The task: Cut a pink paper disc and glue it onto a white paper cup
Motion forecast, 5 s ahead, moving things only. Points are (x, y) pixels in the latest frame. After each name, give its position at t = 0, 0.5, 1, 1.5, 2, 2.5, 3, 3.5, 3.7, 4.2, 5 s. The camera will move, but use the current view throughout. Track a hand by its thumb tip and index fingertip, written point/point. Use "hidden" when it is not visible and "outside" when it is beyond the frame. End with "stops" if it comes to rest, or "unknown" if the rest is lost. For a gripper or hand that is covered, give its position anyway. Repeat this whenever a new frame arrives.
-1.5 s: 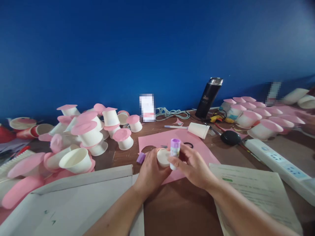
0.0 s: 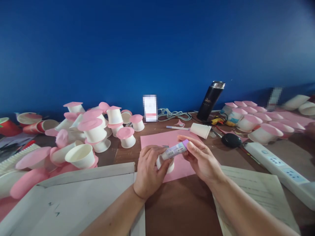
white paper cup: (167, 165) (168, 165) (168, 165) (167, 165) (167, 165) (167, 165) (167, 165) (166, 158) (166, 157) (167, 157) (169, 161)
purple and white glue stick: (175, 150) (174, 148) (174, 149) (174, 148) (174, 148) (174, 149) (174, 150) (187, 142) (182, 146) (184, 145) (178, 147)
left hand: (169, 159)/(168, 152) (168, 157)/(166, 150) (169, 158)/(166, 151) (169, 159)/(166, 151) (168, 159)/(167, 152) (169, 159)/(166, 152) (170, 160)/(167, 153) (178, 169)/(160, 139) (173, 165)/(164, 147) (172, 165)/(165, 151) (176, 172)/(166, 154)
right hand: (187, 142)/(180, 137) (189, 140)/(181, 135) (189, 140)/(181, 137) (188, 142)/(180, 137) (187, 141)/(179, 138) (188, 141)/(181, 140) (183, 144)/(179, 143) (185, 142)/(183, 142) (178, 148)/(178, 147) (179, 145)/(180, 145) (173, 153)/(171, 143)

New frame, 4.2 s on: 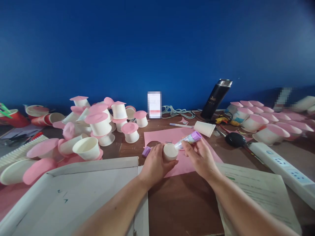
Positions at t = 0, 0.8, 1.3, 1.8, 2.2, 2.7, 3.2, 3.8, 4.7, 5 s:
purple and white glue stick: (188, 141) (183, 143) (179, 142) (180, 143) (175, 146) (176, 145) (180, 144) (189, 138) (176, 146) (179, 143)
left hand: (175, 160)/(169, 147) (179, 168)/(170, 150) (177, 166)/(170, 153) stops
right hand: (183, 141)/(184, 141) (178, 149)/(176, 139) (177, 149)/(173, 138) (177, 150)/(173, 138) (177, 151)/(173, 147) (177, 152)/(175, 142) (178, 149)/(177, 140) (185, 144)/(185, 137) (175, 151)/(174, 144) (176, 150)/(177, 143)

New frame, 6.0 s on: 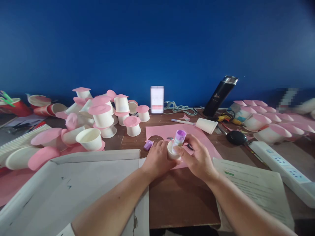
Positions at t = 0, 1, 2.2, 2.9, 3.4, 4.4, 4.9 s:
purple and white glue stick: (178, 140) (186, 135) (179, 139) (183, 136) (184, 135) (183, 142) (193, 132)
right hand: (176, 146)/(177, 139) (181, 142)/(183, 133) (176, 145)/(176, 140) (180, 142)/(180, 134) (179, 143)/(177, 134) (181, 147)/(180, 139) (192, 135)/(189, 131)

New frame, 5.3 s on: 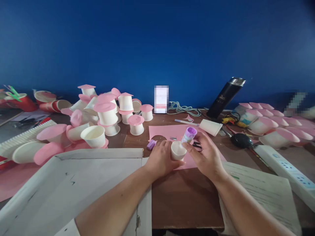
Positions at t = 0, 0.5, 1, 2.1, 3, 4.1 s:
white paper cup: (178, 151) (177, 152) (177, 152) (165, 139) (167, 137) (170, 140)
purple and white glue stick: (188, 137) (183, 140) (183, 141) (181, 142) (174, 155) hidden
left hand: (182, 162)/(174, 147) (182, 162)/(175, 148) (181, 162)/(174, 148) (170, 145)/(162, 130) (172, 141)/(163, 125) (174, 145)/(168, 130)
right hand: (184, 143)/(186, 136) (182, 146)/(180, 138) (183, 147)/(182, 139) (181, 139)/(178, 140) (171, 148)/(172, 142) (192, 138)/(194, 133)

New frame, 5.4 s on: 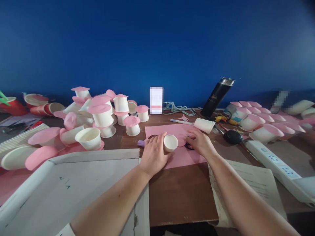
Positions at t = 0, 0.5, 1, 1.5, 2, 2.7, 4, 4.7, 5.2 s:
white paper cup: (170, 144) (171, 144) (170, 144) (170, 144) (172, 146) (173, 151) stops
black-handled scissors: (189, 146) (189, 146) (188, 144) (186, 136) (184, 136) (187, 135) stops
left hand: (172, 152)/(167, 133) (172, 153)/(168, 134) (172, 153)/(168, 134) (173, 152)/(168, 134) (176, 155)/(169, 135) (168, 129)/(170, 128) (169, 132)/(172, 130) (161, 125)/(161, 129) (165, 135)/(157, 144)
right hand: (185, 137)/(187, 131) (183, 137)/(184, 132) (186, 138)/(184, 135) (187, 138)/(185, 134) (180, 140)/(182, 133) (183, 139)/(183, 134) (177, 136)/(180, 141) (184, 134)/(187, 139) (179, 139)/(184, 146)

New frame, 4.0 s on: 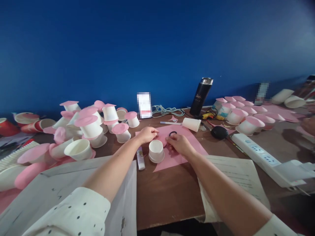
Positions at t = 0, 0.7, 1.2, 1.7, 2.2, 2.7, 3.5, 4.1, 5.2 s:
pink paper disc: (161, 140) (154, 137) (153, 143) (153, 145) (152, 146) (151, 147) stops
left hand: (157, 135)/(161, 133) (144, 130)/(146, 134) (149, 138)/(143, 148) (151, 142)/(146, 149) (152, 144)/(147, 149) (151, 144)/(146, 149) (150, 142)/(148, 149) (151, 144)/(147, 149) (152, 143)/(148, 147)
right hand: (165, 138)/(168, 142) (167, 136)/(171, 140) (162, 141)/(168, 147) (162, 143)/(169, 148) (161, 144)/(168, 149) (161, 144)/(167, 150) (160, 143)/(167, 149) (161, 142)/(168, 149) (161, 142)/(166, 147)

